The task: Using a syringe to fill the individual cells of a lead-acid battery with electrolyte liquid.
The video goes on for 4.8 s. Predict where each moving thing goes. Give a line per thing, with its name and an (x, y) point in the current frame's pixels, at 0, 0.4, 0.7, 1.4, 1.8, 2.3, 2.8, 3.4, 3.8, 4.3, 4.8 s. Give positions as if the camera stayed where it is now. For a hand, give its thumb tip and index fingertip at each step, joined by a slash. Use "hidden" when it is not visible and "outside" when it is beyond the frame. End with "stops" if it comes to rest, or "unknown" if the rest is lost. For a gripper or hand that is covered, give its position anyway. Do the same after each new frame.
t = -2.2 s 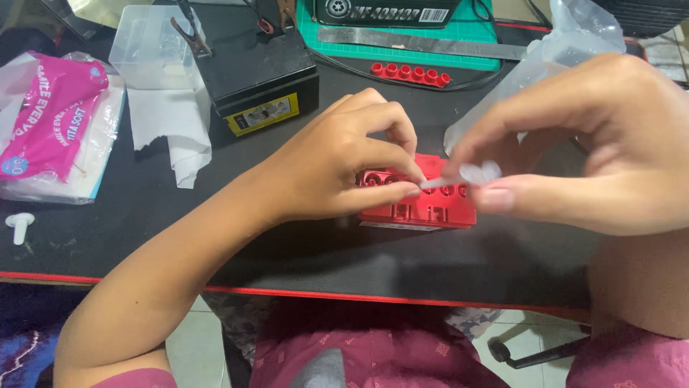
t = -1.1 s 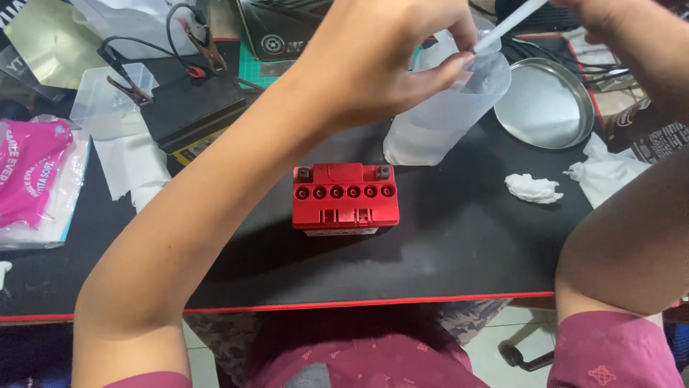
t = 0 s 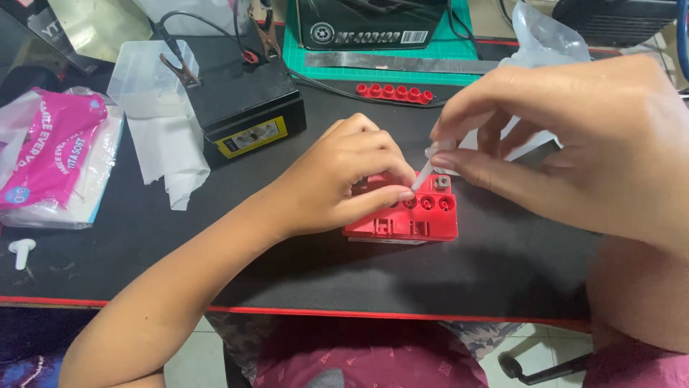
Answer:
thin clear plastic syringe: (427, 168) (429, 176) (432, 176) (434, 175) (440, 165) (448, 161) (448, 161) (449, 159) (442, 173) (454, 171) (457, 169)
right hand: (434, 148)/(444, 147) (445, 159)/(447, 162) (458, 161)/(442, 159) (455, 160)/(463, 159) (471, 135)/(468, 111) (536, 72)/(559, 48) (543, 74)/(564, 51) (539, 69)/(555, 48) (500, 124)/(469, 55) (553, 136)/(480, 93) (550, 124)/(549, 78)

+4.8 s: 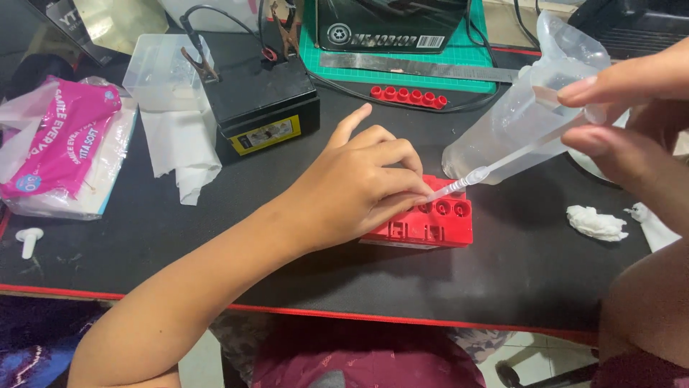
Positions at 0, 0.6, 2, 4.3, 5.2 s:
thin clear plastic syringe: (476, 176) (477, 173) (471, 183) hidden outside
left hand: (423, 198)/(426, 194) (423, 198)/(423, 195) (420, 199)/(424, 196) (492, 148)/(511, 121) (604, 96)/(615, 94)
right hand: (573, 135)/(574, 89) (590, 118)/(572, 97) (586, 119)/(455, 170) unknown

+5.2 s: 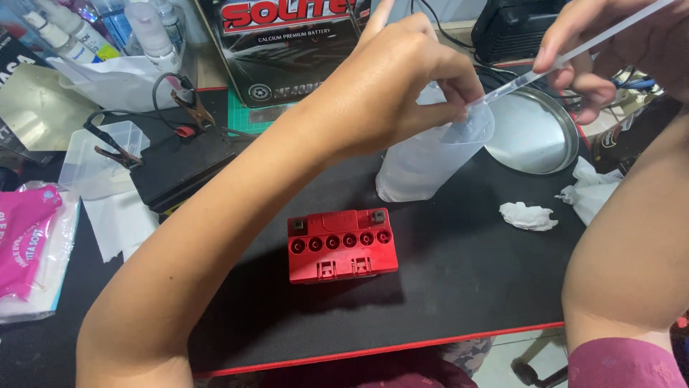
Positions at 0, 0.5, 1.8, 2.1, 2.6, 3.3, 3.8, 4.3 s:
thin clear plastic syringe: (535, 74) (536, 79) (524, 103) (516, 80) (462, 92) (496, 64) (422, 189) (350, 212)
left hand: (466, 115)/(471, 113) (471, 113)/(479, 108) (476, 114)/(482, 113) (463, 112)/(470, 111) (429, 115)/(442, 89) (410, 137)/(418, 99) (384, 239)/(396, 215) (354, 240)/(356, 226)
right hand: outside/(539, 65) (634, 17)/(546, 69) (568, 107)/(551, 98) (552, 47)/(532, 47) (488, 63)/(488, 58) (547, 38)/(548, 37) (558, 117)/(556, 109) (347, 209)/(343, 198)

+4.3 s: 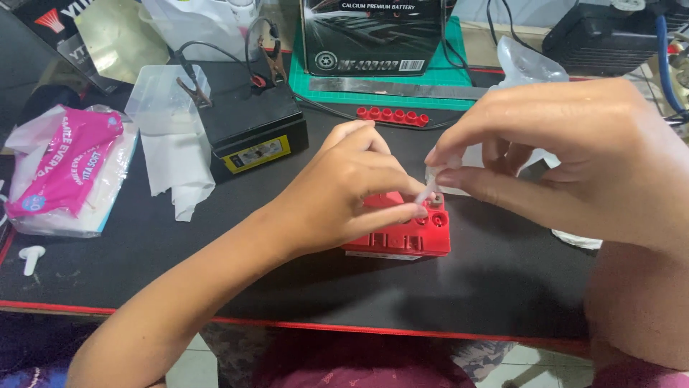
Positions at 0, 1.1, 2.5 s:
left hand: (421, 215)/(424, 202) (406, 212)/(423, 199) (409, 220)/(408, 213)
right hand: (441, 176)/(439, 165) (428, 167)/(441, 160) (448, 180)/(445, 188)

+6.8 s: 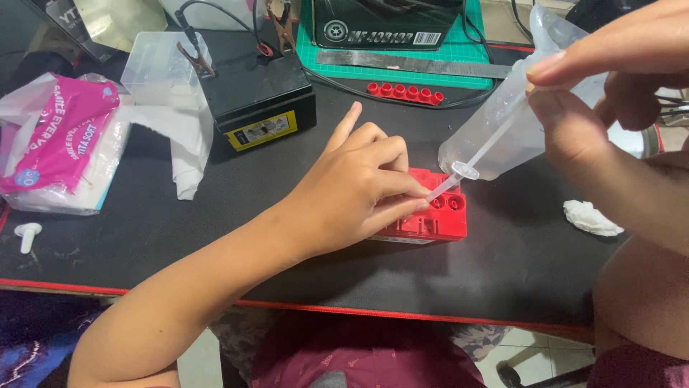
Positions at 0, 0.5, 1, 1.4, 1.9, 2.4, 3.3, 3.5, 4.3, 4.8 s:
thin clear plastic syringe: (461, 174) (461, 174) (463, 175) (462, 179) (529, 165) outside outside outside outside outside
left hand: (422, 204)/(425, 198) (422, 205)/(425, 198) (424, 205)/(424, 199) (421, 209)/(426, 197) (430, 231)/(448, 139) (446, 216)/(471, 122) (664, 88)/(662, 83) (659, 86)/(658, 84) (640, 92)/(644, 92) (649, 105)/(651, 101)

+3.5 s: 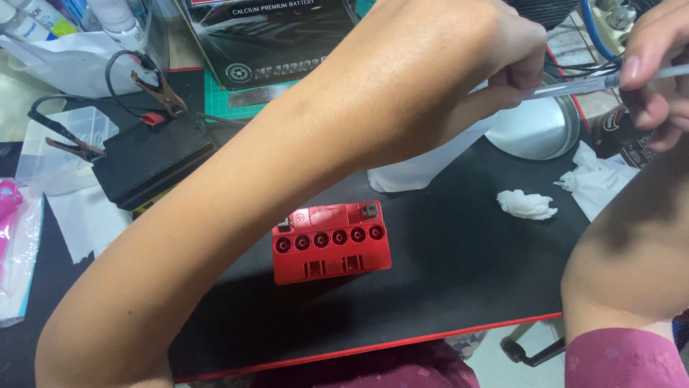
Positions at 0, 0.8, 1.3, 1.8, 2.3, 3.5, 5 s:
thin clear plastic syringe: (598, 83) (600, 89) (605, 89) (594, 100) (561, 109) hidden (344, 221)
left hand: (510, 89)/(507, 88) (499, 96)/(498, 98) (512, 105)/(510, 103) (506, 98)/(502, 100) (499, 101)/(490, 101) (374, 132)/(375, 106) (316, 236)/(339, 226)
right hand: (642, 91)/(622, 73) (673, 107)/(615, 94) outside/(608, 96) outside/(603, 116) (626, 141)/(582, 132) unknown

